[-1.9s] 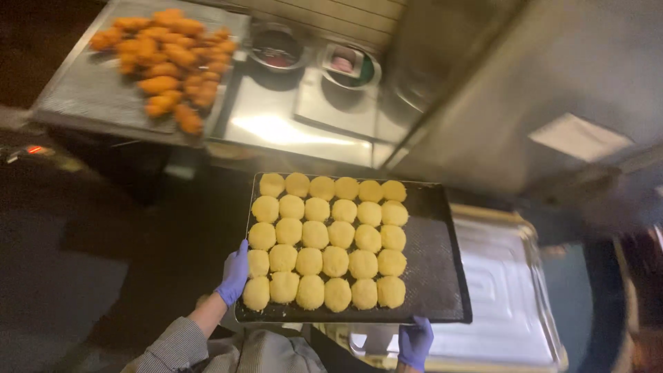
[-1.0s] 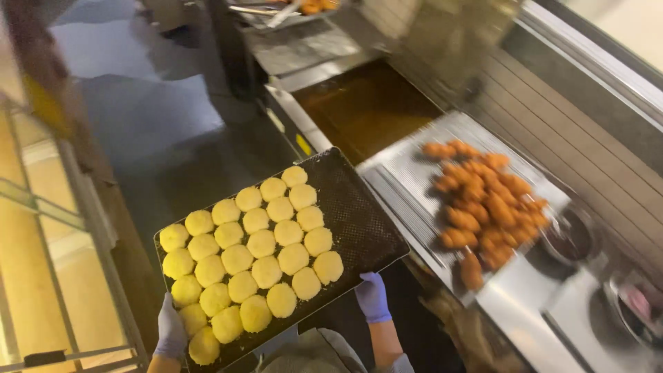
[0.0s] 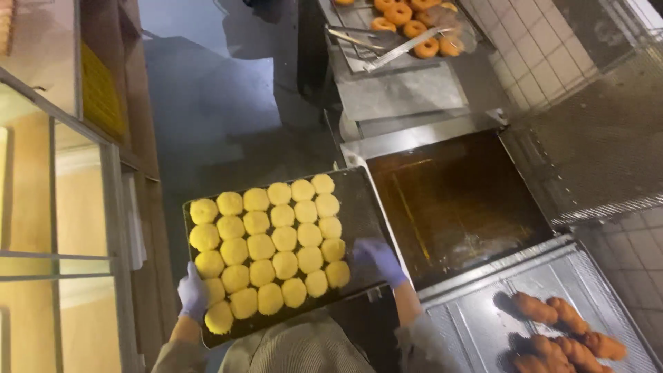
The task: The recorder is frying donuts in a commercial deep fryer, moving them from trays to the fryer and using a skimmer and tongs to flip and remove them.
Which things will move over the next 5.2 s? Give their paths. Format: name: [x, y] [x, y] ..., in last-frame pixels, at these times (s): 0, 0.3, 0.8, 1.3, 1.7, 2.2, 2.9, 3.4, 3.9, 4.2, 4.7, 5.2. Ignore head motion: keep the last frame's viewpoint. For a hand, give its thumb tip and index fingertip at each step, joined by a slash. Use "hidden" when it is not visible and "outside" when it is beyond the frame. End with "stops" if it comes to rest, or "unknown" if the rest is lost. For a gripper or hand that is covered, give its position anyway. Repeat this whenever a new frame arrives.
black baking tray: [290, 252] [285, 245] [279, 253] [269, 250] [276, 249] [277, 235] [269, 247] [274, 249] [275, 254] [271, 250] stops
round yellow dough piece: [323, 184] [320, 177] [336, 172] [400, 197] [403, 177] [410, 130] stops
round yellow dough piece: [327, 205] [327, 205] [327, 205] [327, 205] [327, 205] [323, 187] [388, 169] [382, 130] stops
round yellow dough piece: [329, 227] [329, 227] [329, 227] [329, 227] [329, 227] [329, 227] [329, 227] [329, 227] [351, 203] [401, 206] [397, 140] [397, 140]
round yellow dough piece: [333, 250] [333, 250] [333, 250] [333, 250] [333, 250] [333, 250] [333, 250] [333, 250] [333, 250] [333, 250] [329, 240] [395, 202]
left hand: [193, 261]/[202, 278] [194, 253]/[198, 266] [189, 255]/[193, 266] [180, 267]/[182, 276] [188, 264]/[187, 268] [187, 250]/[196, 266] [178, 255]/[186, 274] [181, 256]/[190, 272] [184, 267]/[186, 277] [177, 261]/[187, 278] [185, 258]/[194, 275] [183, 261]/[188, 274]
right hand: [362, 242]/[356, 247] [324, 173]/[332, 170] [331, 178]/[343, 168] [401, 203]/[409, 194] [382, 186]/[385, 178] [325, 185]/[337, 182] [393, 197]/[403, 184] [363, 194]/[367, 193] [346, 214]/[363, 202] [402, 212]/[415, 207] [327, 246]/[339, 238] [397, 215]/[406, 200]

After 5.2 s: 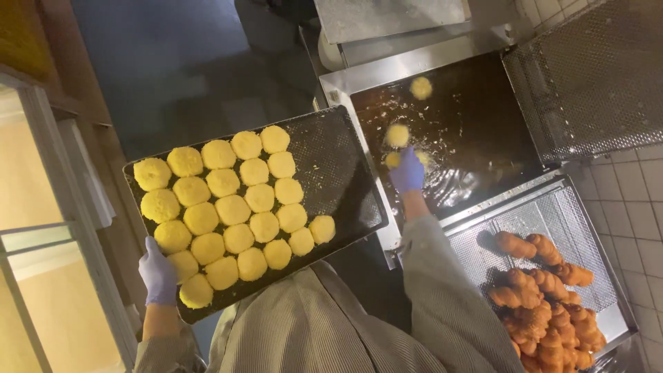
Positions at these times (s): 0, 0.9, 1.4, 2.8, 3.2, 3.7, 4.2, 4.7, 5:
round yellow dough piece: [394, 160] [408, 119] stops
round yellow dough piece: [322, 229] [369, 185] [464, 116] stops
round yellow dough piece: [281, 165] [281, 165] [281, 165] [279, 170] [389, 148] [450, 125] stops
round yellow dough piece: [288, 191] [288, 191] [288, 191] [288, 191] [288, 191] [285, 193] [391, 148] [420, 112] [420, 112]
round yellow dough piece: [292, 218] [292, 218] [292, 218] [292, 218] [292, 218] [292, 218] [292, 218] [297, 214] [314, 199]
left hand: [154, 239]/[164, 249] [147, 233]/[165, 249] [151, 232]/[168, 248] [161, 243]/[173, 254] [150, 246]/[170, 260] [159, 238]/[178, 256] [159, 245]/[164, 251] [156, 233]/[171, 248] [154, 233]/[171, 250]
right hand: [393, 167]/[404, 149] [359, 191]/[380, 181] [342, 139]/[347, 129] [278, 175]/[295, 162] [391, 147]/[399, 141] [287, 202]/[300, 181] [395, 152]/[402, 140] [297, 217]/[305, 201] [308, 212]/[325, 193]

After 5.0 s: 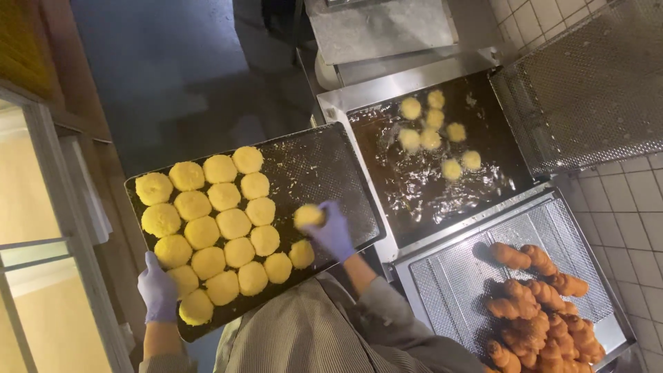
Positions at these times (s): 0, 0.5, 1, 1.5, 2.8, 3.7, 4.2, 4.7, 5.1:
round yellow dough piece: [308, 217] [361, 179] [415, 140] [415, 140] hidden hidden hidden hidden hidden
round yellow dough piece: [301, 254] [301, 254] [306, 250] [399, 164] [436, 171] hidden hidden hidden hidden
round yellow dough piece: [260, 211] [260, 211] [260, 211] [260, 211] [260, 211] [260, 211] [272, 197] [304, 175] [376, 125]
right hand: [303, 227]/[320, 208] [389, 153]/[386, 145] [305, 260]/[318, 242] [405, 154]/[417, 139] [313, 167]/[312, 165] [375, 151]/[378, 137] [273, 202]/[291, 185] [373, 149]/[373, 132] [258, 250]/[269, 228]

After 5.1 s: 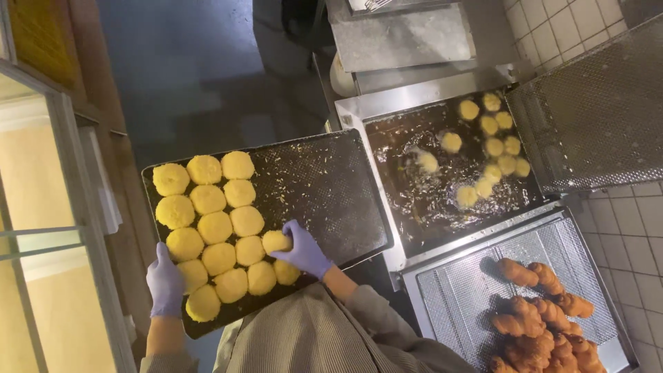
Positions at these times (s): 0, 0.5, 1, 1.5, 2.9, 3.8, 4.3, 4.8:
black baking tray: [267, 228] [266, 226] [277, 221] [267, 224] [278, 217] [275, 214] [280, 214] [266, 214]
round yellow dough piece: [276, 242] [409, 169] [434, 153] [434, 153] hidden hidden hidden hidden
round yellow dough piece: [287, 270] [287, 270] [293, 269] [415, 176] hidden hidden hidden hidden
round yellow dough piece: [239, 193] [239, 193] [239, 193] [239, 193] [239, 193] [410, 167] [400, 167] [400, 167]
round yellow dough piece: [247, 221] [247, 221] [247, 221] [247, 221] [247, 221] [247, 221] [242, 205] [394, 155]
left hand: [164, 247]/[175, 260] [162, 242]/[175, 258] [169, 239]/[182, 254] [161, 238]/[176, 255] [173, 232]/[177, 236] [162, 222]/[177, 241] [170, 222]/[183, 238] [155, 225]/[175, 244]
right hand: [272, 253]/[285, 232] [410, 167]/[423, 156] [286, 283]/[294, 258] [412, 178]/[427, 163] [369, 152]/[374, 140] [415, 166]/[429, 152] [244, 224]/[261, 200] [394, 165]/[412, 148]

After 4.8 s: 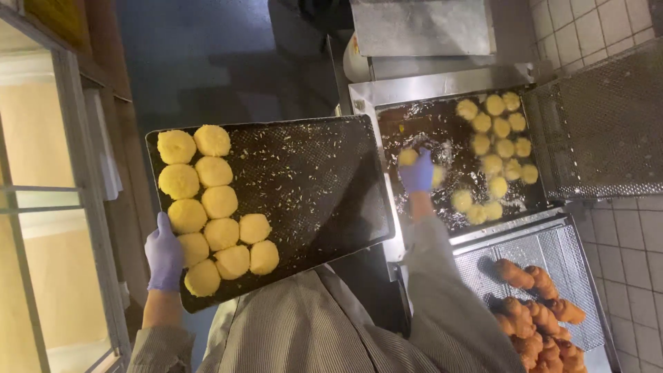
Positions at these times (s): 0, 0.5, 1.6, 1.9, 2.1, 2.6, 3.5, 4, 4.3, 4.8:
black baking tray: [273, 207] [284, 207] [290, 205] [277, 203] [276, 201] [293, 196] [281, 198] [294, 199] [285, 201] [286, 193]
round yellow dough piece: [408, 159] [462, 116] [462, 116] [462, 116] [462, 116] hidden hidden hidden hidden hidden
round yellow dough piece: [254, 228] [260, 229] [452, 146] [452, 146] [452, 146] hidden hidden hidden hidden hidden
round yellow dough piece: [263, 257] [263, 257] [274, 255] [317, 218] [414, 165] [447, 152] [447, 152] [447, 152] hidden hidden
round yellow dough piece: [212, 141] [212, 141] [212, 141] [212, 141] [212, 141] [212, 141] [429, 160] [446, 168] [446, 168] hidden
round yellow dough piece: [213, 171] [213, 171] [213, 171] [213, 171] [213, 171] [213, 171] [213, 171] [228, 159] [322, 137] [448, 127]
left hand: [161, 213]/[179, 232] [173, 212]/[187, 230] [178, 211]/[191, 227] [168, 210]/[180, 229] [171, 205]/[182, 223] [186, 198]/[196, 215] [173, 198]/[184, 218] [185, 204]/[194, 222] [174, 205]/[182, 222] [180, 198]/[187, 210]
right hand: [404, 166]/[423, 150] [270, 232]/[273, 210] [269, 274]/[270, 244] [308, 225]/[323, 208] [400, 173]/[417, 162] [302, 137]/[308, 128] [424, 164]/[436, 159] [226, 177]/[243, 155] [315, 149]/[340, 131] [379, 134]/[391, 122]

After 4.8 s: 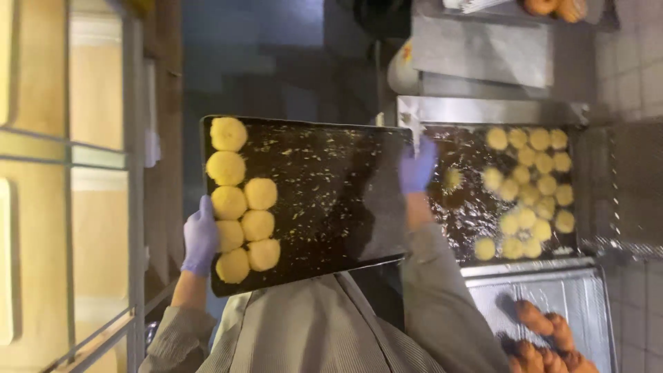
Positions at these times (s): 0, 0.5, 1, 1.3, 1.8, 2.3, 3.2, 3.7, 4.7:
black baking tray: [309, 201] [311, 201] [301, 203] [304, 201] [302, 199] [303, 197] [307, 198] [315, 191] [313, 187]
round yellow dough piece: [228, 135] [213, 136] [436, 166] [445, 163] [473, 155] [473, 155] hidden hidden hidden
round yellow dough piece: [261, 194] [261, 194] [261, 194] [261, 194] [265, 192] [462, 170] [482, 190] [482, 190] hidden
round yellow dough piece: [226, 168] [226, 168] [226, 168] [226, 168] [226, 168] [226, 168] [406, 145] [457, 172] hidden
left hand: [207, 201]/[213, 213] [207, 201]/[214, 217] [199, 192]/[208, 210] [200, 194]/[208, 210] [195, 199]/[204, 218] [199, 193]/[210, 213] [205, 191]/[214, 210] [207, 188]/[217, 206] [208, 182]/[214, 199]
right hand: [407, 146]/[420, 135] [219, 144]/[240, 128] [429, 167]/[449, 160] [436, 157]/[448, 149] [259, 202]/[276, 179] [467, 162]/[477, 153] [393, 152]/[423, 133] [370, 161]/[372, 154] [444, 159]/[458, 150]

